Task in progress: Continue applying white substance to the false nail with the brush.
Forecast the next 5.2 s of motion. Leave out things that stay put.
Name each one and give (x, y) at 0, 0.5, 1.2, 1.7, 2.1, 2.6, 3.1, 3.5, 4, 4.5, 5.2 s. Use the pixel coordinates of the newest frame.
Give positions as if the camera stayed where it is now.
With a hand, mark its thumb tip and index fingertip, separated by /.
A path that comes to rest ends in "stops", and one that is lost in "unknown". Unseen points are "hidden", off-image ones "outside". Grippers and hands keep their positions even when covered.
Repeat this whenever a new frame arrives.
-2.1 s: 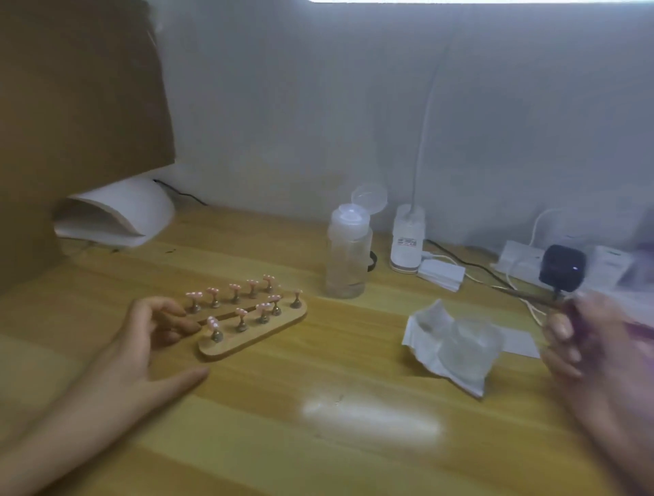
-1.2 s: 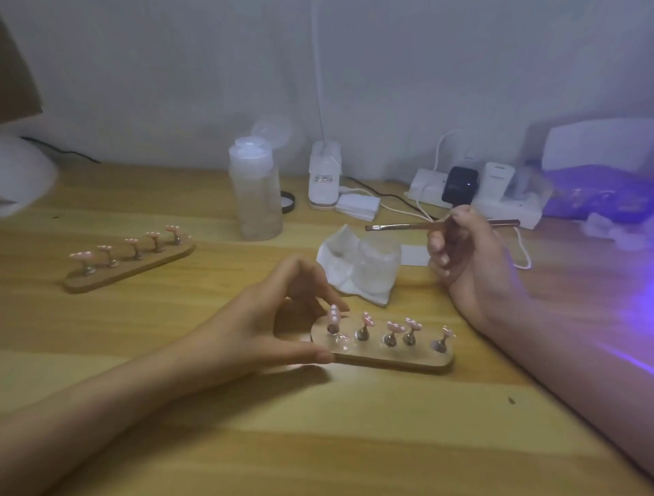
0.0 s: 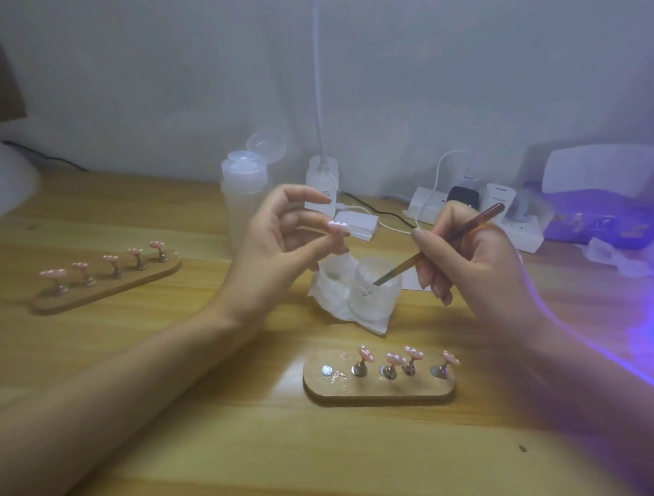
thin rose-gold nail brush: (439, 244) (453, 250) (453, 252) (447, 253) (442, 256) (441, 256) (452, 254) (457, 251) (437, 252) (456, 260) (448, 258)
pink white-dotted false nail on metal stand: (338, 228) (341, 242) (355, 265) (359, 269) (360, 270) (359, 270) (357, 269) (342, 243) (349, 250) (357, 264) (361, 271)
left hand: (345, 234)/(330, 203) (347, 245)/(332, 205) (352, 267)/(345, 216) (354, 269)/(352, 224) (352, 270)/(355, 227) (357, 271)/(349, 260) (353, 277)/(349, 268) (347, 247)/(345, 250) (355, 256)/(351, 258) (352, 268)/(343, 270) (352, 273)/(346, 277)
right hand: (415, 228)/(436, 249) (453, 221)/(468, 249) (461, 227)/(471, 254) (457, 227)/(465, 254) (448, 231)/(461, 258) (447, 230)/(462, 255) (458, 229)/(469, 255) (465, 227)/(475, 254) (413, 239)/(431, 260) (459, 235)/(473, 259) (457, 236)/(465, 256)

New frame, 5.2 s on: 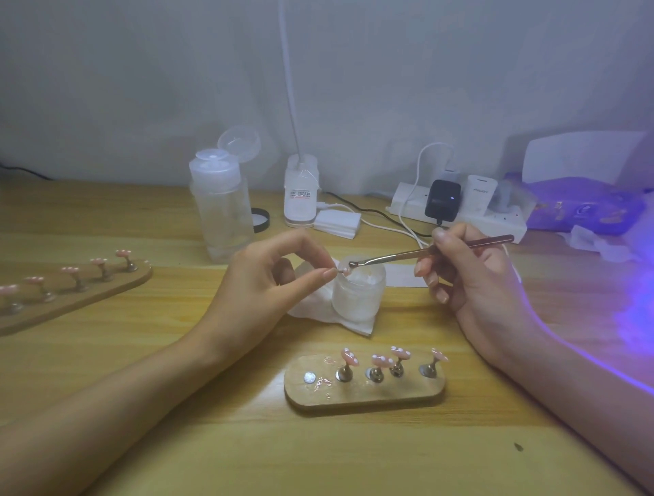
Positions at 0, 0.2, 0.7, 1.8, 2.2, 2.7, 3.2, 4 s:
thin rose-gold nail brush: (431, 252) (427, 252) (424, 251) (433, 247) (427, 252) (430, 246) (435, 249) (475, 239)
right hand: (439, 228)/(449, 248) (434, 228)/(445, 252) (432, 223)/(441, 250) (440, 221)/(448, 248) (430, 226)/(444, 250) (437, 221)/(448, 248) (437, 223)/(452, 247) (478, 213)/(497, 236)

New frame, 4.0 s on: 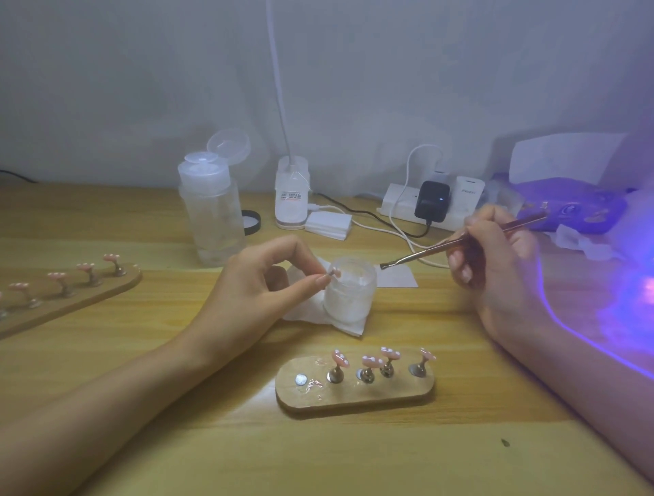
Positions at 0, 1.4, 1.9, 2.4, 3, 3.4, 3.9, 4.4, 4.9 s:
thin rose-gold nail brush: (463, 240) (412, 252) (414, 251) (419, 250) (420, 250) (416, 253) (420, 249) (426, 247) (423, 254)
right hand: (465, 214)/(483, 236) (421, 224)/(428, 249) (425, 223)/(433, 250) (427, 224)/(434, 248) (427, 223)/(436, 250) (421, 226)/(432, 251) (424, 224)/(436, 248) (426, 224)/(439, 248) (424, 229)/(438, 251)

